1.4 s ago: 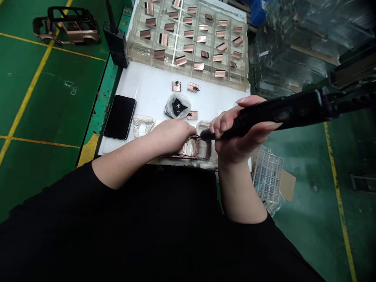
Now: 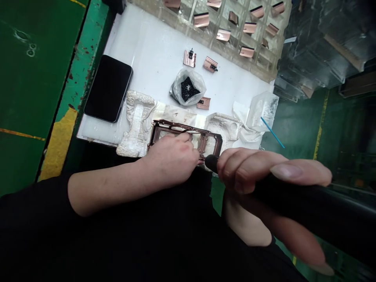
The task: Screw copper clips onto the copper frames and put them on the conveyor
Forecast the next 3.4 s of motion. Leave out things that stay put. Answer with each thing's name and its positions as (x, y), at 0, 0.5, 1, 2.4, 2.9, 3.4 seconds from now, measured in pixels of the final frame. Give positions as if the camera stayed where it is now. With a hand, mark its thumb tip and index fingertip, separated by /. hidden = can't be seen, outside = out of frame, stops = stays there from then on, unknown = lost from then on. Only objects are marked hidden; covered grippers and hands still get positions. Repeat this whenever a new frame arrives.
black electric screwdriver: (300, 200) (275, 198) (294, 212) hidden hidden hidden
copper car-shaped frame: (186, 143) (181, 138) (184, 146) hidden hidden (230, 166)
left hand: (199, 160)/(188, 161) (200, 161)/(188, 163) (198, 160)/(187, 160) (196, 90)/(194, 94) (222, 174)/(223, 176) (213, 167)/(217, 148)
right hand: outside/(290, 184) (278, 261)/(248, 196) (258, 195)/(251, 182) unknown

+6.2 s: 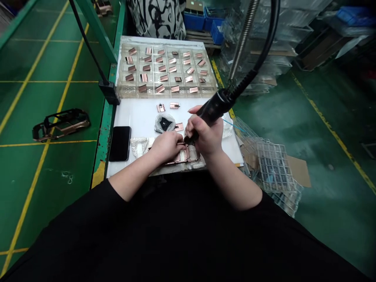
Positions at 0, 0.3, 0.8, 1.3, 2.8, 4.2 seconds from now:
black electric screwdriver: (210, 112) (219, 69) hidden hidden hidden hidden
copper car-shaped frame: (179, 154) (182, 152) (192, 133) (238, 134) (192, 157) (184, 156)
left hand: (185, 147)/(182, 146) (180, 156)/(176, 154) (188, 149)/(180, 149) (224, 169)/(214, 160) (165, 157)/(175, 150) (165, 154)/(177, 155)
right hand: (194, 116)/(191, 112) (199, 118)/(200, 111) (208, 145)/(199, 139) (219, 145)/(197, 139) (187, 169)/(173, 157) (189, 184)/(173, 177)

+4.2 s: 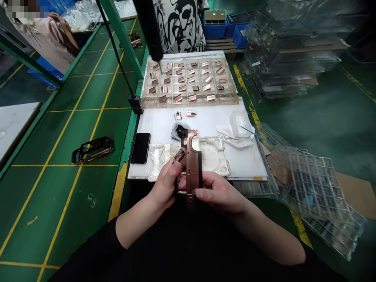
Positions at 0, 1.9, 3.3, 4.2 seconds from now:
copper car-shaped frame: (190, 168) hidden outside outside
copper car-shaped frame: (93, 150) hidden (171, 164) (162, 157)
thin blue brush: (248, 131) (257, 136) hidden (238, 169)
right hand: (199, 194)/(184, 185) (265, 142)/(276, 137) unknown

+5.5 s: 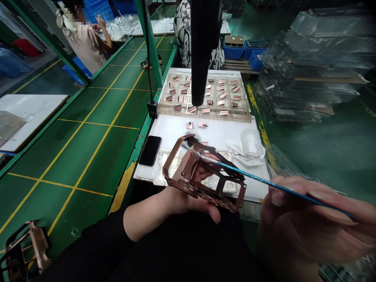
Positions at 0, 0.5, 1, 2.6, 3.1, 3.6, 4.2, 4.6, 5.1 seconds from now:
copper car-shaped frame: (203, 174) (202, 174) (186, 166) (191, 167) (186, 166) stops
thin blue brush: hidden (264, 183) hidden (260, 152) stops
clear plastic tray of copper clips: hidden hidden hidden hidden (261, 183) (256, 182) (250, 182) (252, 180) (246, 184)
left hand: (218, 227)/(218, 159) (211, 228)/(211, 158) (181, 173)/(190, 156) (192, 160)/(188, 158) (187, 160)/(185, 155) (187, 161)/(184, 154) (190, 160)/(185, 155) (190, 159)/(185, 153) (190, 160)/(188, 152)

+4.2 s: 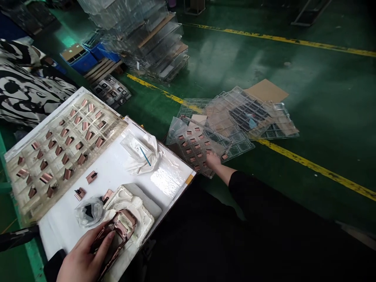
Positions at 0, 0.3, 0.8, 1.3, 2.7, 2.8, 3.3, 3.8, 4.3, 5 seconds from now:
copper car-shaped frame: (115, 237) (113, 239) (114, 239) (106, 252) (123, 236) (123, 236) (128, 244) (126, 239) (119, 250) (125, 241)
clear plastic tray of copper clips: (197, 147) (196, 145) (196, 152) (203, 153) hidden hidden hidden hidden hidden hidden
small black hinge piece: hidden hidden hidden hidden (103, 227) (110, 223) (116, 225) hidden hidden hidden
left hand: (110, 233)/(108, 227) (110, 233)/(107, 226) (109, 235)/(106, 224) outside (95, 230)/(102, 226) (104, 225)/(110, 223) (108, 229)/(115, 231) (104, 229)/(117, 227) (105, 227)/(110, 233) (112, 242)/(119, 229)
right hand: (205, 161)/(207, 157) (201, 163)/(204, 157) (206, 169)/(208, 162) (221, 160)/(223, 157) (131, 211)/(124, 205) (131, 211)/(124, 205) (133, 211)/(130, 208) (132, 209)/(134, 206) (130, 223)/(122, 218) (138, 225)/(127, 226)

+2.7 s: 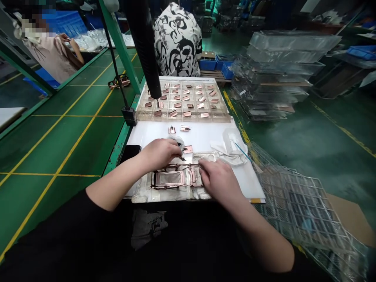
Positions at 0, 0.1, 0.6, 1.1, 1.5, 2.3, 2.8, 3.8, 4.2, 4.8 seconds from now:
copper car-shaped frame: (176, 177) (177, 177) (177, 185) (178, 181) (176, 182) (180, 181) (181, 181) (181, 183) (185, 177) (187, 178)
copper clip: hidden hidden hidden hidden hidden hidden (199, 110) (187, 170) (196, 199) (192, 197)
small black hinge piece: (183, 158) (186, 161) (189, 166) hidden hidden hidden hidden hidden hidden hidden
left hand: (178, 155)/(182, 157) (182, 158)/(185, 161) (183, 163)/(185, 169) (182, 161)/(188, 168) (183, 160)/(182, 167) (178, 172)/(186, 171) (182, 173)/(188, 162) (194, 179)/(191, 182) (187, 196)/(190, 198) (188, 198)/(201, 184)
right hand: (202, 169)/(198, 161) (202, 169)/(198, 161) (203, 171)/(198, 167) (204, 169)/(201, 168) (202, 175)/(196, 166) (200, 182)/(190, 174) (194, 112)/(197, 107) (190, 168)/(188, 165) (195, 209)/(195, 198) (187, 206)/(183, 202)

